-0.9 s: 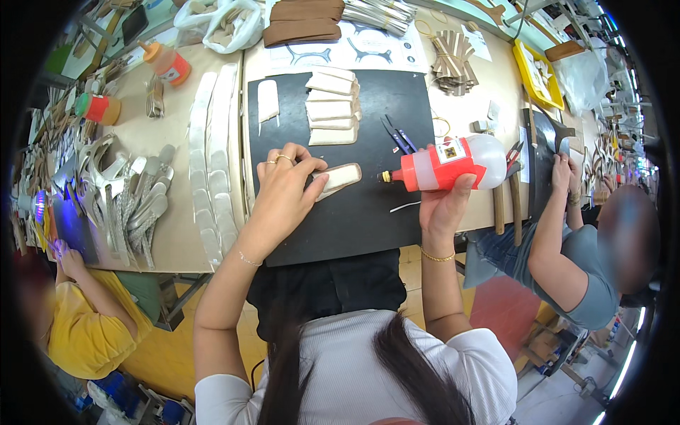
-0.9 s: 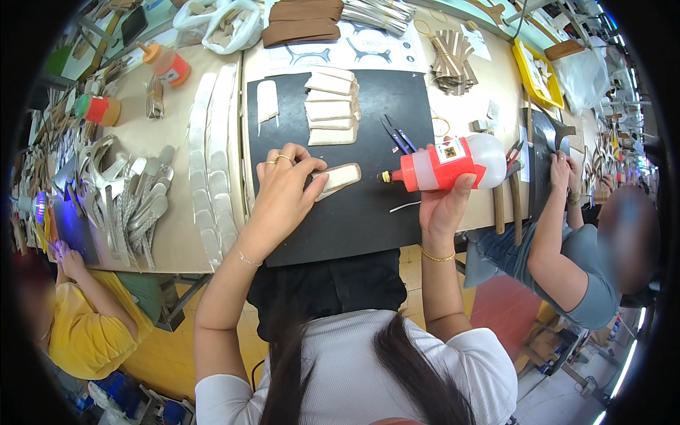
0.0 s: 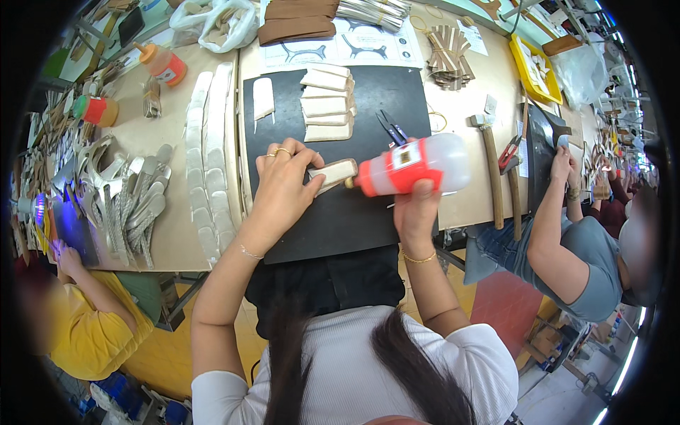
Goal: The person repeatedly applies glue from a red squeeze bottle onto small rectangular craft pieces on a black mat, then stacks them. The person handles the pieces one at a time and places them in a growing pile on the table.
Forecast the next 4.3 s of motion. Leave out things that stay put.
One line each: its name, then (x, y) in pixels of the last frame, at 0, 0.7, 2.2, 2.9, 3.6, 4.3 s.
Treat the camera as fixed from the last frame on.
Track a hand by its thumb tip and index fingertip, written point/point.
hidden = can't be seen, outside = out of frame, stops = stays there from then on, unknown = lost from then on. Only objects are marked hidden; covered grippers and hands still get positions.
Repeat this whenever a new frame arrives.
red squeeze glue bottle: (411, 168) (448, 161) (326, 129) (378, 125) (396, 149) (457, 137)
cream rectangular craft piece: (335, 172) (330, 129) hidden (328, 133) stops
left hand: (319, 179)/(316, 166) (315, 135)/(311, 118) (361, 229)/(357, 195) (356, 221)/(353, 192) (310, 177)/(309, 152) (313, 180)/(310, 161)
right hand: (422, 185)/(423, 141) (469, 178)/(455, 140) (315, 150)/(323, 122) (352, 149)/(371, 119) (376, 166)/(394, 137) (481, 143)/(459, 117)

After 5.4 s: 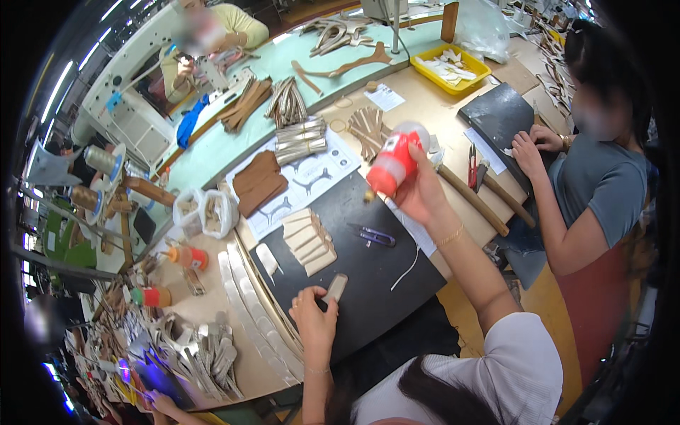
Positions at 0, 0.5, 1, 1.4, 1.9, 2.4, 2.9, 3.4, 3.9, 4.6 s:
red squeeze glue bottle: (396, 159) (409, 100) (414, 97) stops
cream rectangular craft piece: (335, 290) (307, 292) (301, 294) (298, 297) (303, 302) (317, 299) (316, 302) (317, 260) stops
left hand: (332, 300)/(321, 292) (305, 300)/(296, 293) (293, 298)/(284, 287) (290, 305)/(274, 293) (295, 308)/(279, 295) (309, 306)/(289, 287) (308, 307)/(279, 286) (314, 264)/(286, 240) (293, 279)/(272, 265) (307, 314)/(300, 304)
right hand: (413, 142)/(389, 146) (420, 97)/(399, 91) (436, 113)/(393, 118) (377, 254)/(371, 244) (367, 275)/(337, 265) (364, 288)/(330, 283) (368, 287)/(339, 293) (396, 265)/(371, 255) (391, 257)/(391, 240) (410, 278)/(408, 269)

